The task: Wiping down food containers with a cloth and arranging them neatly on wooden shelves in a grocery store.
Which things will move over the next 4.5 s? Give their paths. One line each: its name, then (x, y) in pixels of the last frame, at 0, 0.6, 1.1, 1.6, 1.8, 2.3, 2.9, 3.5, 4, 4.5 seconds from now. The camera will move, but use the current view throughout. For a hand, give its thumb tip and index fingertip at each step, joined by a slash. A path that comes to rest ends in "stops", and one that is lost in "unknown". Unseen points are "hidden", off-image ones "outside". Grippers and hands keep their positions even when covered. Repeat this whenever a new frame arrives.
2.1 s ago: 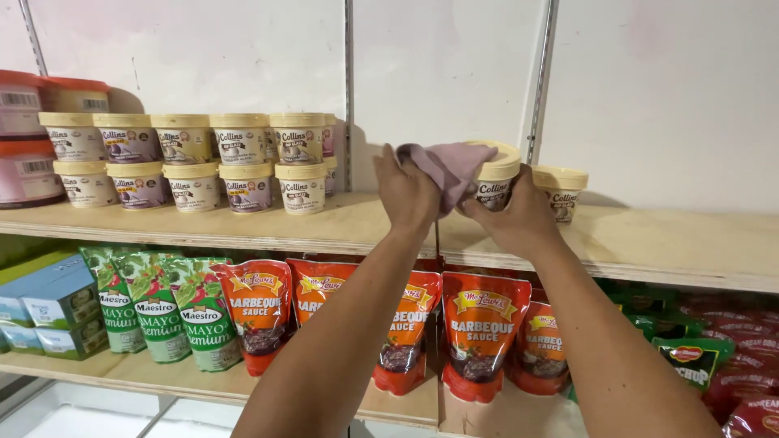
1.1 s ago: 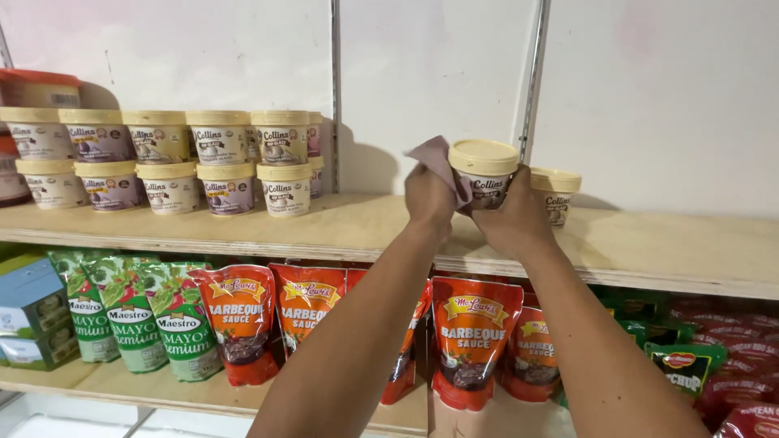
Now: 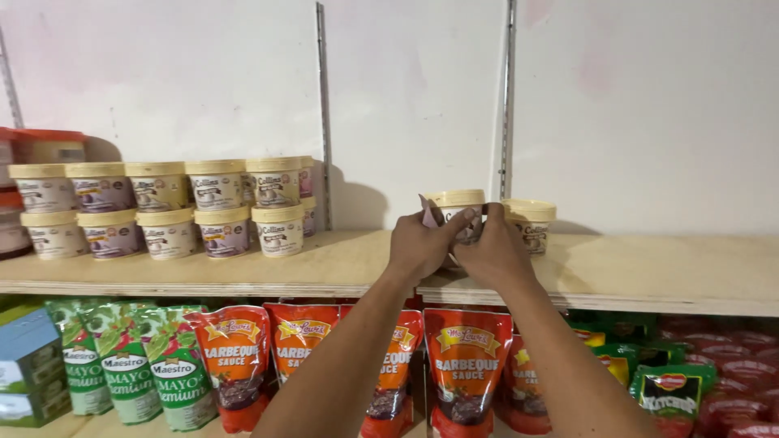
pink cleaning cloth: (430, 213) (364, 283) (347, 286) (340, 285) (336, 284) (341, 284) (339, 284) (324, 280) (309, 279) (356, 251)
white Collins tub with cream lid: (458, 217) (442, 243) (368, 238) (339, 230) (331, 226) (324, 223) (322, 222) (328, 219) stops
yellow Collins tub with cream lid: (531, 226) (531, 226) (531, 226) (531, 226) (531, 226) (531, 226) (531, 226) (531, 226) (531, 226) (500, 230)
left hand: (468, 213)/(446, 238) (357, 246)/(350, 256) (330, 268)/(322, 270) (322, 279)/(323, 276) (322, 279)/(323, 281) (325, 276)/(327, 277) (320, 277)/(325, 279) (313, 270)/(315, 275) (303, 246)/(300, 252) (348, 227)/(346, 220)
right hand: (457, 242)/(484, 217) (427, 249)/(463, 215) (362, 243)/(392, 213) (346, 232)/(358, 209) (341, 225)/(352, 208) (339, 221)/(348, 204) (337, 220)/(345, 203) (367, 221)/(362, 204) (430, 222)/(436, 205) (473, 240)/(539, 200)

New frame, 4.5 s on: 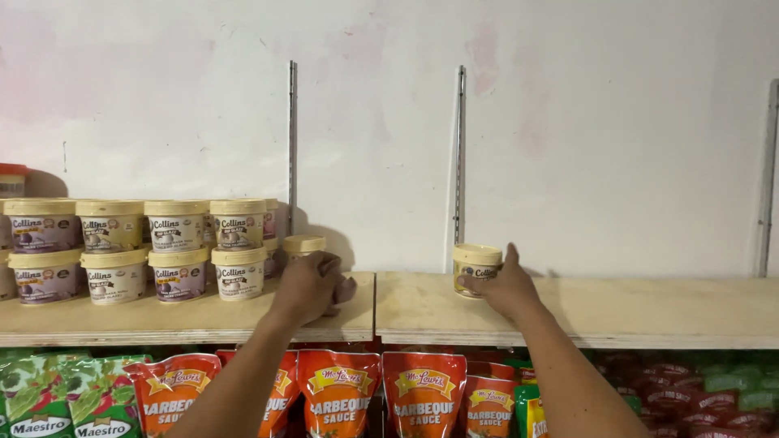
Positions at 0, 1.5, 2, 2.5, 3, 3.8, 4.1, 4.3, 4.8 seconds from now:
pink cleaning cloth: (343, 291) (449, 292) (457, 237) (427, 262) (340, 297) (337, 301) (341, 298) (346, 295) (345, 292)
yellow Collins tub with cream lid: (476, 270) (470, 265) (482, 267) (483, 265) (437, 239) (343, 224) (325, 215) (327, 214) (319, 215)
left hand: (337, 267)/(334, 259) (441, 258)/(433, 265) (446, 232)/(450, 233) (426, 254)/(431, 249) (324, 280)/(319, 285) (324, 303)/(319, 302) (319, 304)/(318, 303) (317, 308)/(319, 303) (319, 302)/(317, 296)
right hand: (458, 282)/(515, 245) (469, 295)/(488, 240) (491, 284)/(521, 234) (467, 278)/(512, 231) (417, 250)/(457, 210) (324, 233)/(369, 196) (313, 223)/(352, 188) (320, 221)/(356, 190) (328, 224)/(342, 185)

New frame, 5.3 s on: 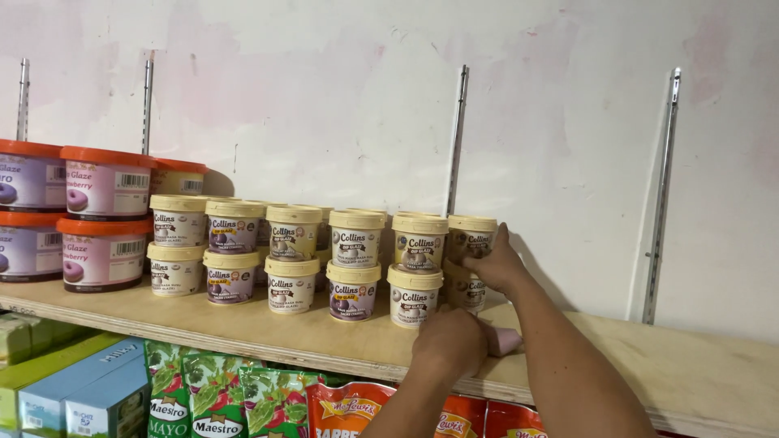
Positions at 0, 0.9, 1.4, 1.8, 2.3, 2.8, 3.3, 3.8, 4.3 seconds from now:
pink cleaning cloth: (503, 341) (497, 341) (466, 336) (493, 320) (743, 347) outside outside outside hidden
left hand: (471, 347)/(469, 343) (468, 343)/(466, 344) (457, 324)/(442, 323) (497, 328)/(484, 281) (760, 376)/(770, 335) outside outside outside outside
right hand: (464, 262)/(508, 223) (458, 292)/(515, 249) (534, 347)/(581, 270) (635, 389)/(684, 307) (756, 406)/outside outside outside outside outside

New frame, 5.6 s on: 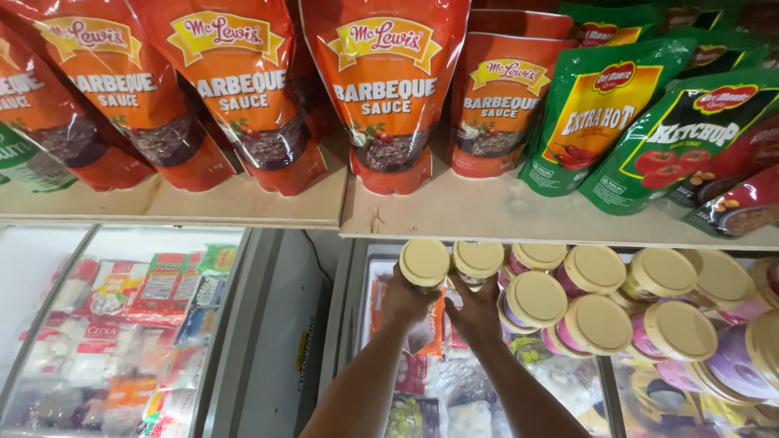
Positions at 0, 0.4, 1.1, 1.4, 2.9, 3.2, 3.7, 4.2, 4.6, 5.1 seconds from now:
yellow Collins tub with cream lid: (424, 265) (427, 315) (424, 420) (421, 432) hidden hidden hidden hidden hidden hidden
yellow Collins tub with cream lid: (477, 259) (490, 313) (490, 412) outside hidden hidden hidden hidden hidden hidden
yellow Collins tub with cream lid: (472, 285) (476, 311) (473, 360) (473, 375) outside outside hidden hidden hidden hidden
left hand: (438, 291)/(410, 259) (440, 316)/(414, 282) (439, 372)/(409, 328) (438, 380)/(409, 333) outside/(417, 398) outside/(406, 414) outside unknown
right hand: (442, 302)/(450, 265) (443, 320)/(450, 285) (459, 364)/(483, 341) (449, 351)/(500, 319) outside outside outside unknown

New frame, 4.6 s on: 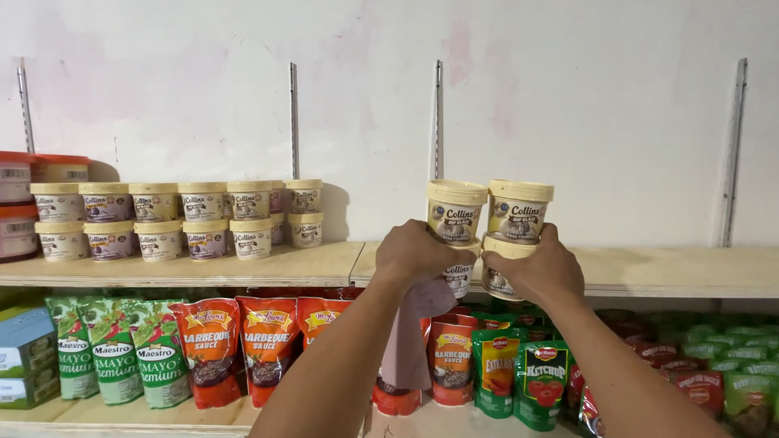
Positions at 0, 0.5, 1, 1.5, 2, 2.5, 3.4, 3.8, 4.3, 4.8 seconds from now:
pink cleaning cloth: (411, 328) (428, 300) (431, 285) (430, 278) (429, 282) (432, 281) (422, 285) (434, 233) (392, 183) (383, 193)
yellow Collins tub with cream lid: (455, 211) (456, 197) (453, 186) (452, 186) (449, 186) (450, 184) (441, 187) stops
white Collins tub with cream lid: (458, 268) (460, 244) (456, 225) (455, 224) (452, 223) stops
yellow Collins tub with cream lid: (519, 211) (505, 201) (496, 189) (496, 189) (495, 189) (497, 188) (503, 183) (464, 184) (423, 205) (406, 215)
yellow Collins tub with cream lid: (508, 268) (500, 246) (493, 228) (489, 225) (490, 226) stops
left hand: (474, 265)/(441, 254) (473, 238)/(441, 234) (467, 221)/(438, 218) (468, 210)/(439, 211) (463, 225)/(432, 211) (465, 225)/(430, 220) (418, 251)/(407, 243) (393, 189)/(392, 203) (402, 178)/(407, 176) (382, 203)/(375, 188)
right hand: (487, 261)/(537, 237) (484, 244)/(526, 223) (477, 225)/(510, 210) (476, 223)/(522, 185) (479, 236)/(525, 196) (480, 233)/(518, 200) (487, 200)/(520, 194) (447, 202)/(482, 191) (400, 225)/(438, 198) (396, 238)/(428, 209)

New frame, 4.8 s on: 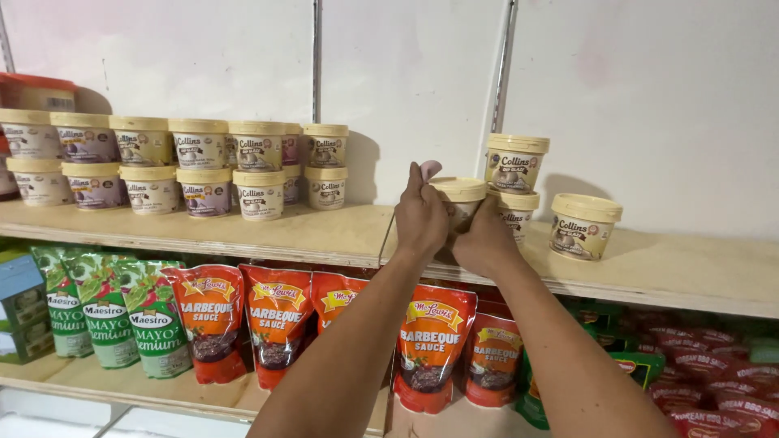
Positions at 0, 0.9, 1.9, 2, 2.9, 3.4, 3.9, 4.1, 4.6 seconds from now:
pink cleaning cloth: (430, 172) (431, 185) (436, 186) (426, 189) (432, 186) (468, 187) (405, 236) (382, 271) (377, 276)
yellow Collins tub with cream lid: (458, 203) (455, 221) (464, 213) (456, 221) (464, 220) (470, 215) (467, 219) (471, 225) (469, 226)
left hand: (428, 186)/(418, 162) (418, 191)/(424, 177) (435, 190)/(431, 181) (424, 186)/(418, 182) (430, 186)/(421, 167) (469, 193)/(463, 193) (401, 194)/(400, 178) (387, 217)/(365, 211) (380, 234)/(363, 240)
right hand: (442, 234)/(488, 195) (453, 242)/(475, 210) (451, 237)/(509, 178) (440, 249)/(499, 177) (442, 241)/(532, 181) (446, 247)/(486, 190) (445, 240)/(504, 184) (446, 241)/(504, 192) (484, 224)/(479, 201)

